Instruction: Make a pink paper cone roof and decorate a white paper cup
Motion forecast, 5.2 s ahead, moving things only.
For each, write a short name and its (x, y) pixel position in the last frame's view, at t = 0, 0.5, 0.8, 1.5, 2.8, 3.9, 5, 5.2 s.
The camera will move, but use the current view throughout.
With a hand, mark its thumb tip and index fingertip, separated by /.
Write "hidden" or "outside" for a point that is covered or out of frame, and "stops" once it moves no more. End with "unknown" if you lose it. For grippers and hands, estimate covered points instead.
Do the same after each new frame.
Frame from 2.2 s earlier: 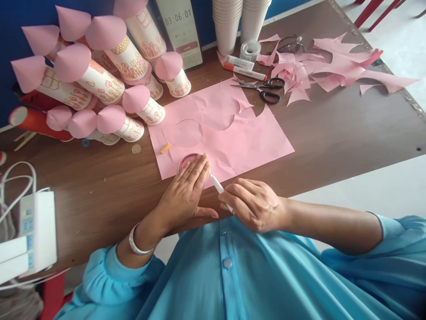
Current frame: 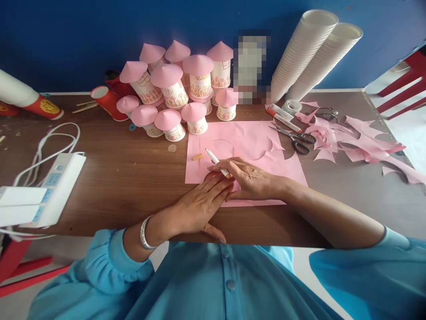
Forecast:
white marker pen: (218, 163) (217, 164) (205, 171) (168, 191) (189, 207) (208, 228) (220, 228) (222, 228)
left hand: (224, 246)/(237, 185) (223, 211)/(232, 188) (213, 166)/(225, 160) (181, 188)/(177, 187) (190, 201)/(194, 201) (206, 222)/(211, 220) (214, 219)/(220, 222) (216, 220)/(221, 222)

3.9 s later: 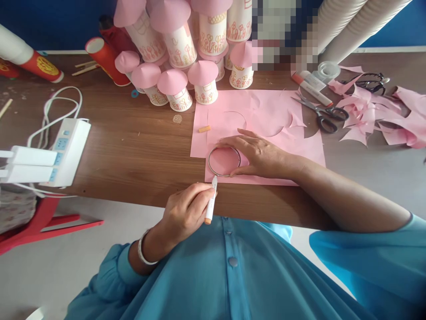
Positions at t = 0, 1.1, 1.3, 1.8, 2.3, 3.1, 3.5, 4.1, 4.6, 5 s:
white marker pen: (212, 201) (223, 202) (224, 202) (224, 206) (211, 195) (171, 183) (172, 157) (199, 111) (148, 88) (120, 87)
orange marker cap: (204, 129) (204, 129) (204, 129) (204, 129) (204, 129) (204, 129) (204, 129) (204, 129) (204, 129) (211, 124)
metal bangle ring: (224, 160) (224, 160) (224, 160) (224, 160) (224, 160) (224, 160) (224, 160) (224, 160) (221, 145) (184, 139)
left hand: (209, 195)/(215, 194) (218, 193)/(223, 196) (220, 194)/(225, 196) (226, 201)/(227, 198) (218, 189)/(219, 190) (183, 178)/(182, 177) (186, 153)/(182, 151) (214, 111)/(208, 108) (161, 83)/(150, 81) (133, 80)/(116, 72)
right hand: (228, 175)/(216, 145) (227, 176)/(215, 145) (228, 175)/(214, 145) (227, 176)/(216, 145) (227, 176)/(215, 146) (228, 174)/(215, 146) (229, 173)/(214, 146) (230, 176)/(215, 145) (222, 159)/(215, 119) (167, 139)/(153, 132)

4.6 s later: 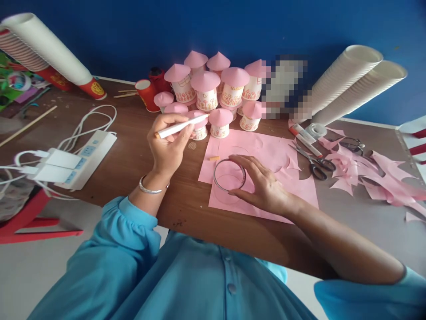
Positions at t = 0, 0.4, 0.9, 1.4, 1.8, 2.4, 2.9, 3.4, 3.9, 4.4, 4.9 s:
white marker pen: (182, 125) (161, 123) (190, 135) (208, 143) (211, 145) (217, 151) (254, 134) (288, 132) stops
orange marker cap: (214, 158) (221, 156) (232, 152) (246, 147) (244, 148) (244, 154) (267, 150) (286, 147) (301, 144) stops
metal bangle ring: (230, 175) (197, 165) (170, 156) stops
left hand: (195, 126)/(186, 122) (178, 124)/(167, 117) (203, 135)/(196, 132) (216, 146)/(209, 143) (218, 149)/(213, 146) (223, 156)/(218, 156) (222, 154)/(217, 140) (217, 151)/(217, 148) (218, 151)/(216, 150) (216, 151)/(216, 151) (220, 155)/(220, 155)
right hand: (229, 188)/(229, 155) (182, 160)/(171, 153) (217, 157)/(214, 165) (246, 149)/(243, 147) (242, 152)/(239, 149) (238, 156)/(238, 159) (266, 140)/(263, 144) (294, 139)/(289, 140) (307, 136)/(299, 134) (302, 132)/(295, 130) (302, 149)/(297, 146)

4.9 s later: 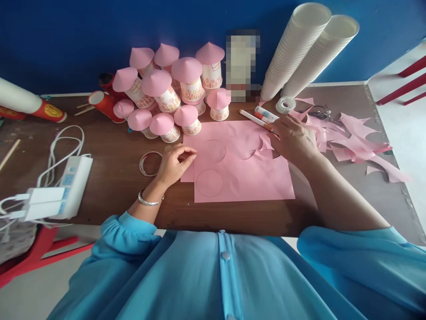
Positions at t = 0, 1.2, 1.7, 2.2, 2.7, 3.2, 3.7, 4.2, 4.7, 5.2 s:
pink paper sheet with cutouts: (240, 172) (240, 172) (240, 172) (240, 172) (240, 172) (245, 163) (246, 166) (244, 168) (242, 163) (222, 130)
black-handled scissors: hidden (288, 140) (296, 153) (294, 161) (291, 161) (284, 164) (282, 160) (282, 160) (297, 164) (259, 201)
left hand: (195, 155)/(196, 155) (199, 168)/(194, 154) (203, 166)/(205, 155) (202, 159)/(209, 160) (203, 168)/(207, 170) (208, 158)/(206, 139) (203, 177)/(197, 166) (223, 176)/(214, 186) (215, 163)/(216, 162) (212, 163)/(207, 142)
right hand: (271, 131)/(268, 128) (295, 145)/(289, 136) (309, 159)/(295, 150) (300, 169)/(289, 159) (294, 170)/(286, 160) (281, 173)/(277, 161) (280, 171)/(275, 159) (281, 172)/(274, 159) (297, 172)/(281, 161) (267, 213)/(248, 201)

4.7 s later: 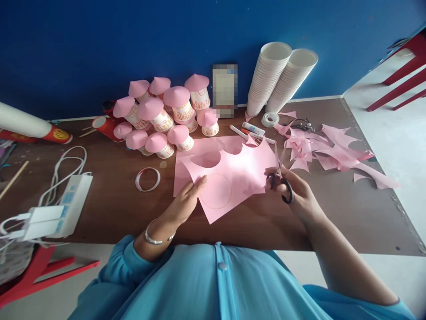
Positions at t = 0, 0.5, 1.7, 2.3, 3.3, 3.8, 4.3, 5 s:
pink paper sheet with cutouts: (233, 176) (212, 146) (221, 153) (220, 156) (220, 160) (227, 167) stops
black-handled scissors: (279, 176) (244, 215) (235, 203) (238, 206) (244, 211) (244, 207) stops
left hand: (205, 178)/(207, 177) (201, 177)/(197, 159) (205, 187)/(205, 172) (218, 183)/(219, 176) (220, 182)/(220, 165) (224, 188)/(227, 171) (225, 189)/(225, 166) (224, 189)/(223, 166)
right hand: (278, 185)/(267, 174) (249, 227)/(235, 214) (234, 209)/(228, 210) (234, 211)/(231, 213) (244, 220)/(235, 217) (242, 214)/(238, 217) (243, 214)/(240, 222) (244, 215)/(241, 223)

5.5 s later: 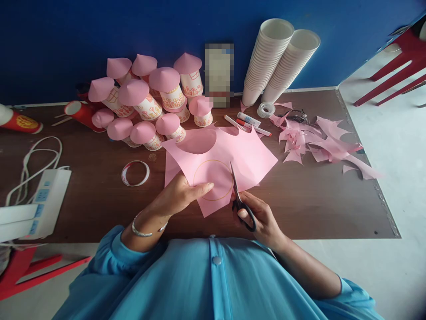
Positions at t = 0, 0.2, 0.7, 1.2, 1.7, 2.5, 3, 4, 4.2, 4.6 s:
pink paper sheet with cutouts: (224, 161) (225, 160) (226, 161) (228, 162) (228, 164) (228, 166) (229, 165) (233, 172) stops
left hand: (217, 181)/(216, 156) (217, 182)/(215, 156) (216, 182)/(216, 153) (216, 182)/(218, 152) (213, 182)/(217, 158) (209, 180)/(212, 152) (210, 176)/(214, 158) (218, 184)/(215, 182) (221, 188)/(208, 186) (221, 186)/(213, 183)
right hand: (239, 210)/(236, 216) (239, 210)/(238, 216) (238, 210)/(239, 218) (238, 213)/(235, 217) (238, 213)/(232, 212) (235, 214)/(230, 217) (238, 213)/(227, 210) (248, 208)/(236, 208) (245, 207)/(238, 208) (246, 205)/(241, 209)

